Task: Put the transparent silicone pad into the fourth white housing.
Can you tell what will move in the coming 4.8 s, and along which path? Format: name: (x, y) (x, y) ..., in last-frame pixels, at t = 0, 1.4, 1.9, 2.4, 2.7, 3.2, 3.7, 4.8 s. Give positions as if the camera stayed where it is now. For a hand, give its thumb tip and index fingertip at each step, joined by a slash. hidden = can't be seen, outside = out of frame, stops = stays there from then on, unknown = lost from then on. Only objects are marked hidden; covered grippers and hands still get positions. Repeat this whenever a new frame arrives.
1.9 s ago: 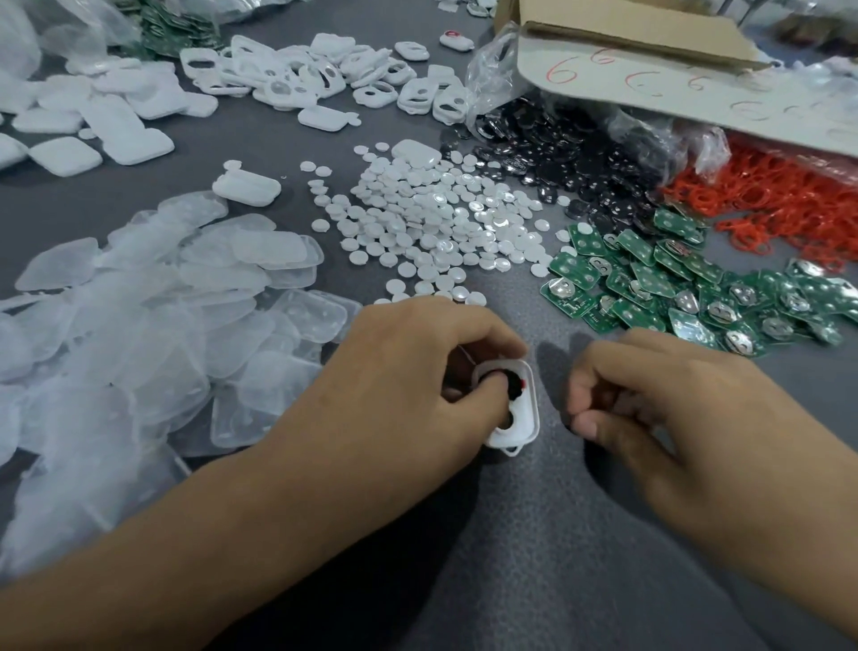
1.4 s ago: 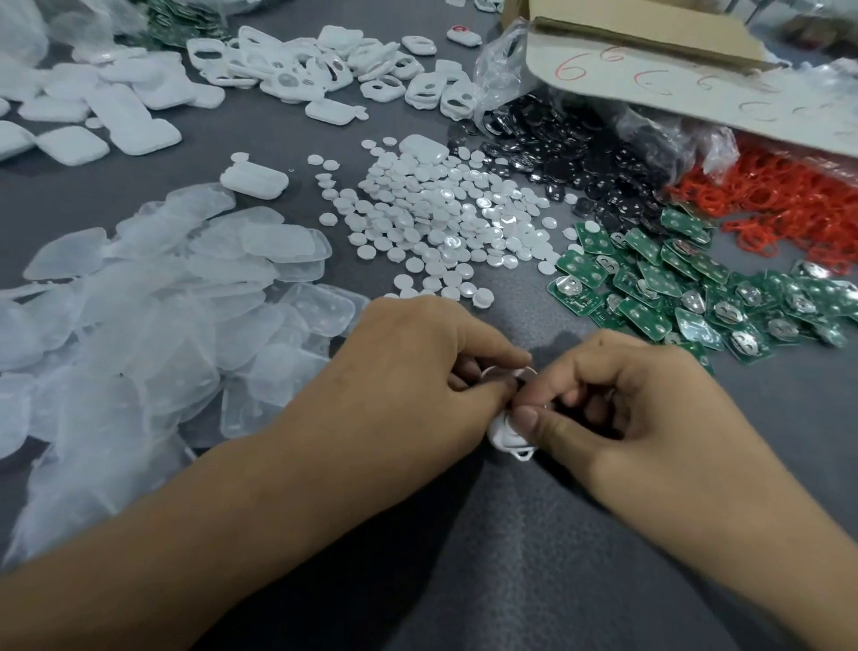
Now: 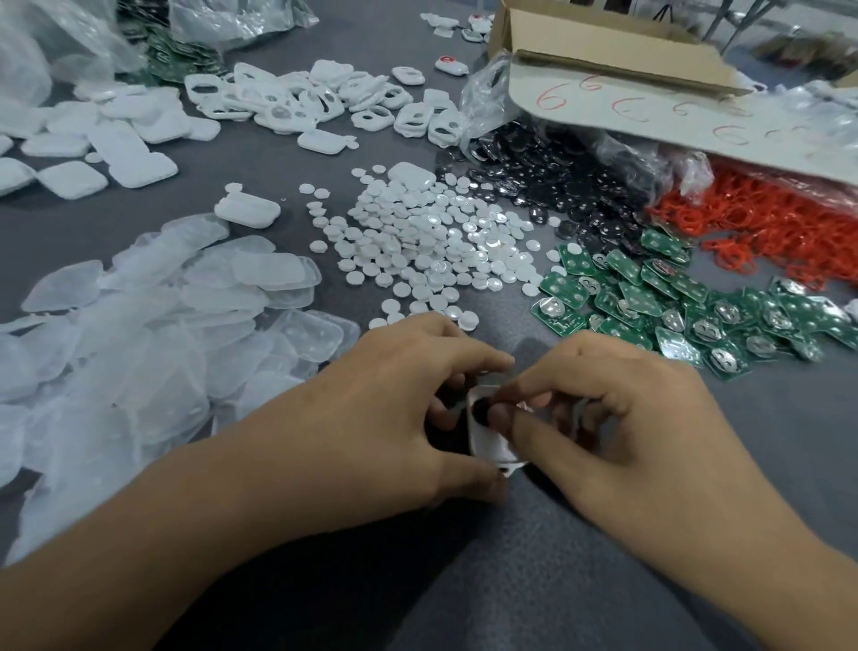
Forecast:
transparent silicone pad: hidden (268, 405) (429, 315) (515, 319) (510, 317) (499, 337) (511, 318) (502, 422)
left hand: (524, 501)/(534, 362) (231, 333)/(233, 298) (417, 330)/(430, 281) (485, 274)/(500, 287) (491, 337)/(503, 285) (481, 318)/(499, 255) (481, 305)/(495, 257) (516, 480)/(549, 332)
right hand: (496, 419)/(497, 414) (279, 413)/(307, 395) (435, 369)/(409, 341) (535, 337)/(548, 320) (547, 319)/(545, 275) (506, 375)/(505, 345) (528, 356)/(501, 353) (515, 405)/(507, 411)

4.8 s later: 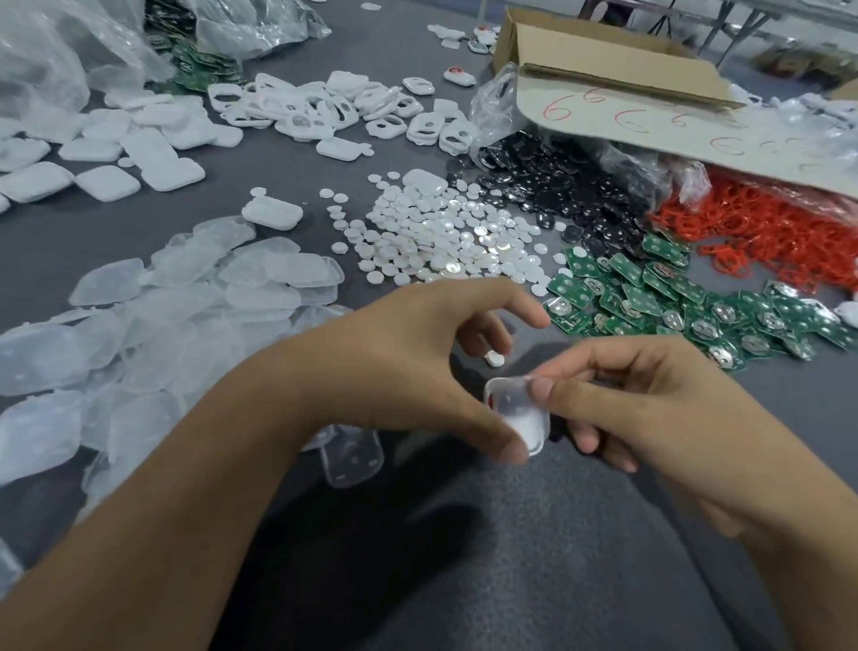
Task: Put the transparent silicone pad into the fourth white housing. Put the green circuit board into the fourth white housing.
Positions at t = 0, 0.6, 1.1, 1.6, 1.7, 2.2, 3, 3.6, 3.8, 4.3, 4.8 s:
green circuit board: hidden hidden hidden (668, 346) (670, 345) (634, 283) (524, 387) (511, 413) (510, 419) (504, 416) (501, 415)
left hand: (533, 459)/(561, 327) (531, 486)/(568, 359) (539, 494)/(554, 366) (556, 446)/(552, 341) (581, 376)/(564, 324) (606, 292)/(627, 274) (522, 507)/(557, 322) (526, 486)/(556, 337) (523, 485)/(555, 344) (527, 487)/(554, 343) (526, 488)/(552, 352)
right hand: (531, 391)/(522, 399) (510, 422)/(531, 388) (511, 425)/(506, 405) (631, 341)/(621, 312) (615, 347)/(623, 315) (653, 299)/(652, 284) (550, 380)/(536, 368) (532, 397)/(516, 390) (517, 407)/(514, 398) (514, 434)/(514, 412) (506, 426)/(530, 423)

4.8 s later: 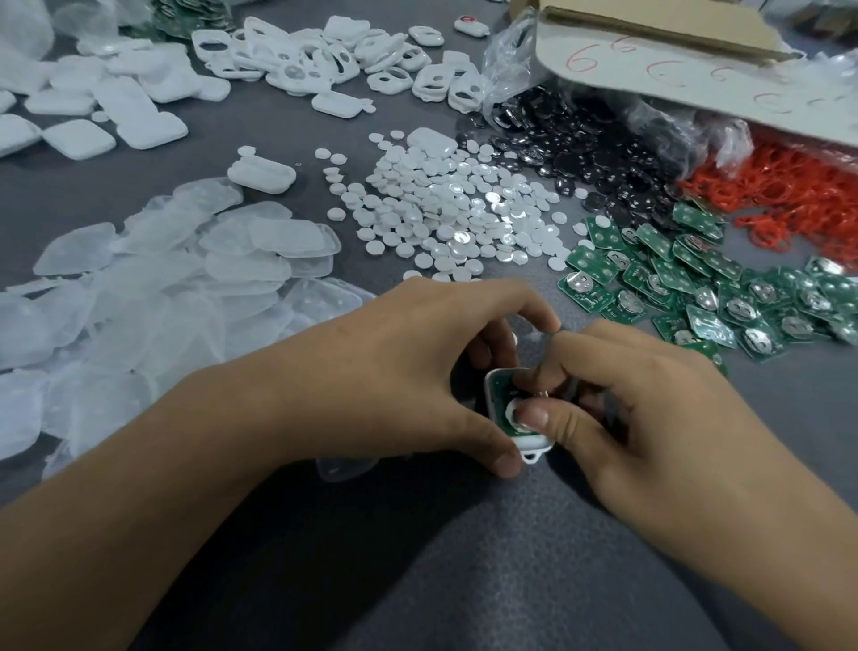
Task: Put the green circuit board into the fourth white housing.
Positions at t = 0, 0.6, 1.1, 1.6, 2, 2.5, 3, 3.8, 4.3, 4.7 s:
left hand: (541, 488)/(574, 334) (548, 482)/(576, 335) (537, 470)/(572, 353) (547, 483)/(579, 344) (544, 487)/(572, 354) (541, 490)/(548, 382) (542, 487)/(552, 378) (541, 480)/(551, 356) (328, 130)/(355, 120) (133, 114)/(139, 105)
right hand: (519, 416)/(546, 414) (518, 428)/(528, 412) (517, 435)/(528, 407) (522, 437)/(517, 400) (523, 441)/(520, 412) (517, 441)/(520, 416) (522, 448)/(525, 420) (525, 421)/(518, 351) (360, 198)/(316, 144) (169, 126)/(165, 129)

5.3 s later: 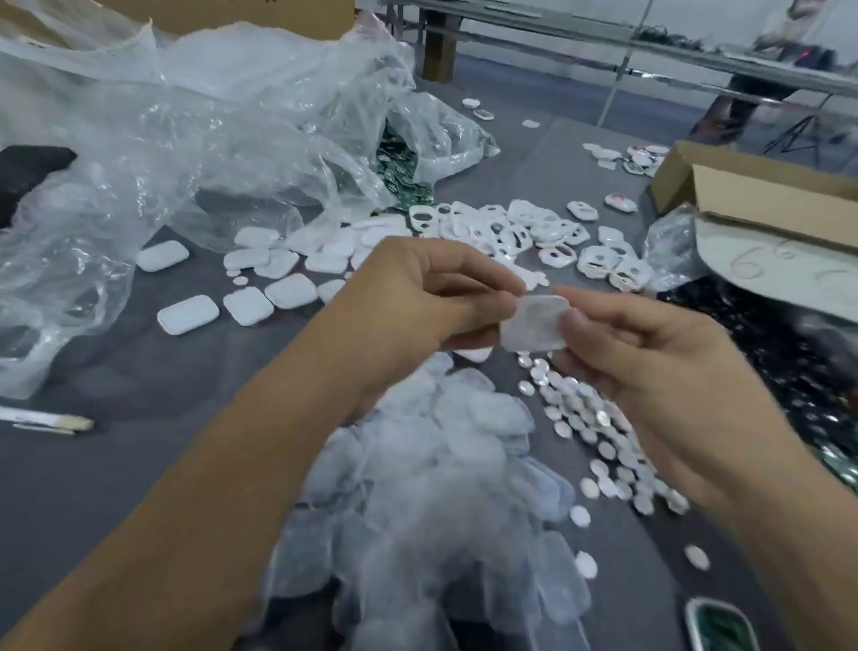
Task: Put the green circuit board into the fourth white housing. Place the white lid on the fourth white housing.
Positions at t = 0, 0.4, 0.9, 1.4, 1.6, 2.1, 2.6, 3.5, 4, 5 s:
white housing with black button: (721, 628) (721, 628) (721, 628) (721, 628) outside (717, 647) (713, 650) (711, 644) (698, 631) (689, 630)
green circuit board: (724, 631) (724, 631) (724, 631) (724, 631) outside (721, 646) outside (720, 644) (705, 633) hidden
white lid: (535, 323) (847, 585) (824, 575) (818, 624) (818, 647) (828, 622) (828, 627) (805, 627) (827, 645) outside
left hand: (509, 306)/(518, 292) (812, 565)/(826, 520) (801, 560)/(831, 494) outside outside/(847, 574) outside/(840, 565) outside/(850, 579) outside/(842, 593) outside/(793, 551) outside/(729, 497)
right hand: (564, 326)/(547, 302) outside (808, 610)/outside outside/(820, 597) outside/(796, 614) outside/(818, 568) outside/(800, 625) outside/(782, 611) outside/(821, 634) outside/(724, 626)

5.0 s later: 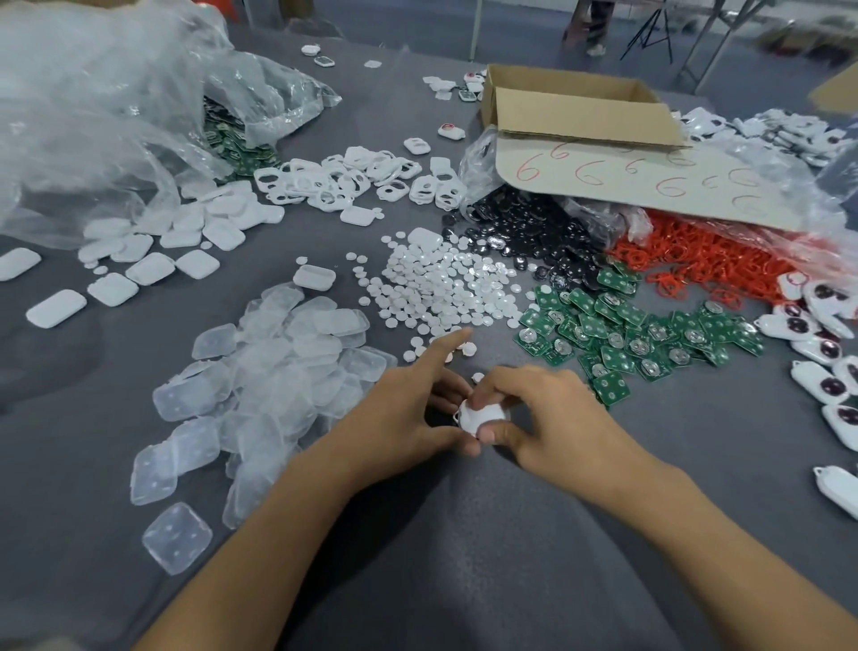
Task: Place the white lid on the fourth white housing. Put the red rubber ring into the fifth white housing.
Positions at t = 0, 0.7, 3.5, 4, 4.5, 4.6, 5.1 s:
empty white housing: hidden hidden hidden hidden (335, 182) (367, 221) (503, 435)
left hand: (483, 449)/(476, 331) (476, 431)/(484, 399) (378, 264)/(384, 252) unknown
right hand: (479, 428)/(472, 403) (485, 448)/(495, 400) unknown

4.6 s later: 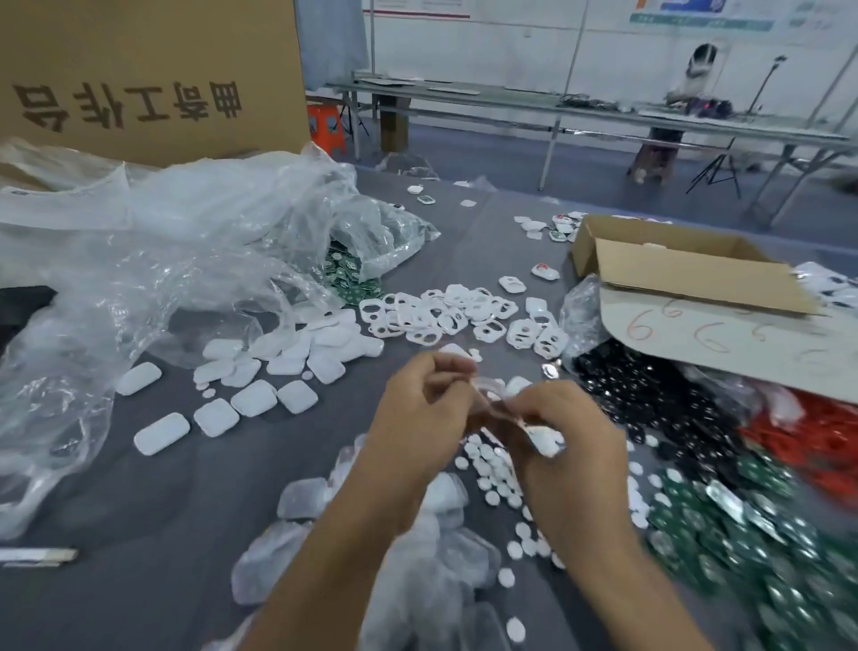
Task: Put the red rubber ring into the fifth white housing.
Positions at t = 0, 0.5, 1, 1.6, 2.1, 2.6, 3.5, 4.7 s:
empty white housing: (493, 400) outside outside hidden hidden hidden outside outside
left hand: (470, 388)/(475, 372) outside outside (821, 523)/(835, 507) (828, 462)/(816, 449) outside outside outside
right hand: (498, 436)/(499, 422) outside outside (855, 542)/(844, 521) (848, 480)/(825, 466) (849, 502)/(847, 475) outside outside

